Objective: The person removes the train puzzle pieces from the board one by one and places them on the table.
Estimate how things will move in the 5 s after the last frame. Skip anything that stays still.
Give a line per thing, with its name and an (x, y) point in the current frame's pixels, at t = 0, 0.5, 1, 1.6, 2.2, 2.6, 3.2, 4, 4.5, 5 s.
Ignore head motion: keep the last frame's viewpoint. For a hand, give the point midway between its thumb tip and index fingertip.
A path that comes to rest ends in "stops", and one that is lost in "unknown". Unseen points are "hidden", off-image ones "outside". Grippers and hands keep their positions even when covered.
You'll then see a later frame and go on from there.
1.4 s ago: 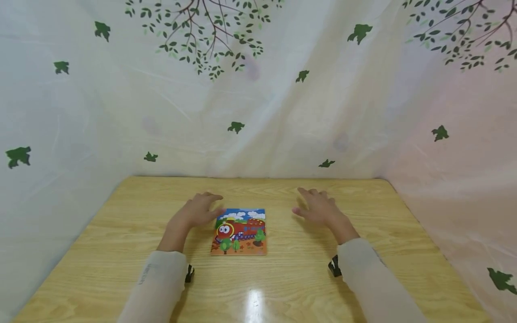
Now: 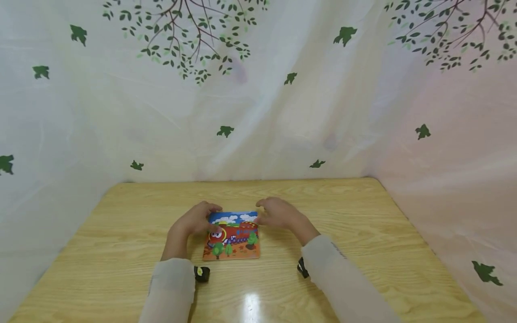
right hand: (255, 214) (250, 223) (252, 226) (251, 227) (250, 224) stops

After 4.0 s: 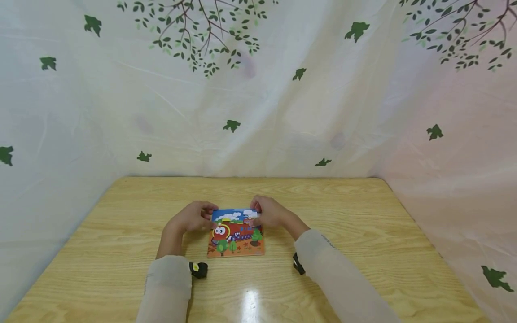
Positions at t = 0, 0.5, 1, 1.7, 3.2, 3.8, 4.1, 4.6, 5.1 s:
white cloud and red puzzle piece: (252, 216) (251, 216) (251, 215) (249, 214) (256, 200) (274, 193) (284, 186) (301, 183) (315, 187)
right hand: (251, 217) (250, 217) (250, 216) (249, 211) (258, 196) (276, 186) (286, 181) (303, 178) (317, 181)

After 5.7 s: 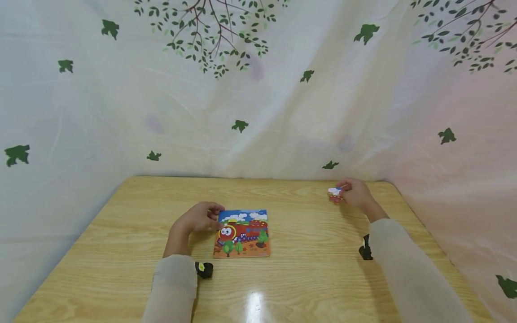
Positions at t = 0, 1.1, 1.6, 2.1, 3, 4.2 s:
right hand: (338, 190) (348, 193) (347, 192) (346, 192) (328, 186) (280, 202)

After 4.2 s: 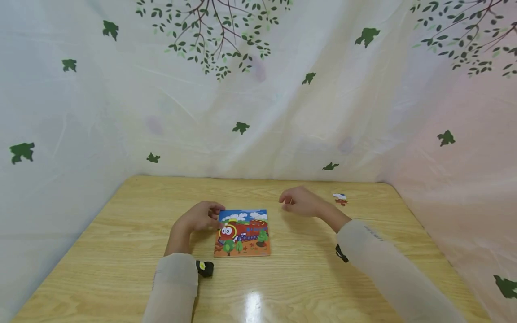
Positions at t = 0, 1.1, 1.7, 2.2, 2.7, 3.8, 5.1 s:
right hand: (282, 205) (255, 221) (253, 221) (252, 221) (252, 220) (253, 220) (254, 215)

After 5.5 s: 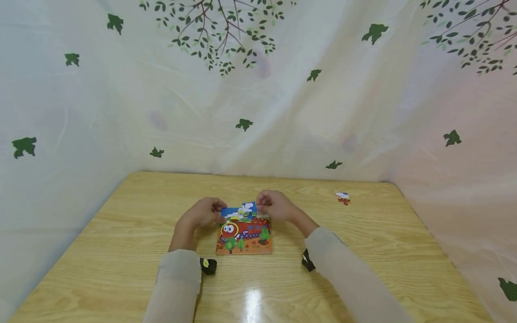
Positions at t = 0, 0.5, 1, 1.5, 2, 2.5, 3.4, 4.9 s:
blue puzzle piece with white clouds: (248, 209) (259, 203) (280, 197) (303, 191) (319, 192) (321, 195) stops
right hand: (259, 207) (269, 201) (290, 195) (312, 191) (327, 191) (330, 194) (326, 190) (269, 210)

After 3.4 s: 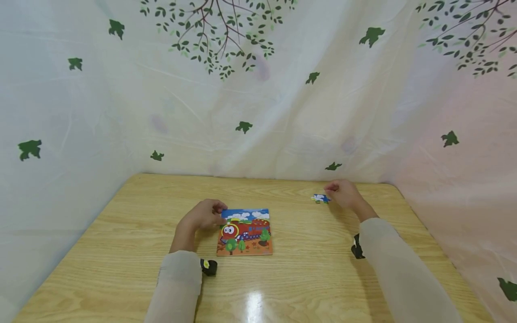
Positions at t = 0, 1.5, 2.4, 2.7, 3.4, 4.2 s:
right hand: (326, 191) (269, 211) (248, 223) (243, 224) (238, 221) (238, 220)

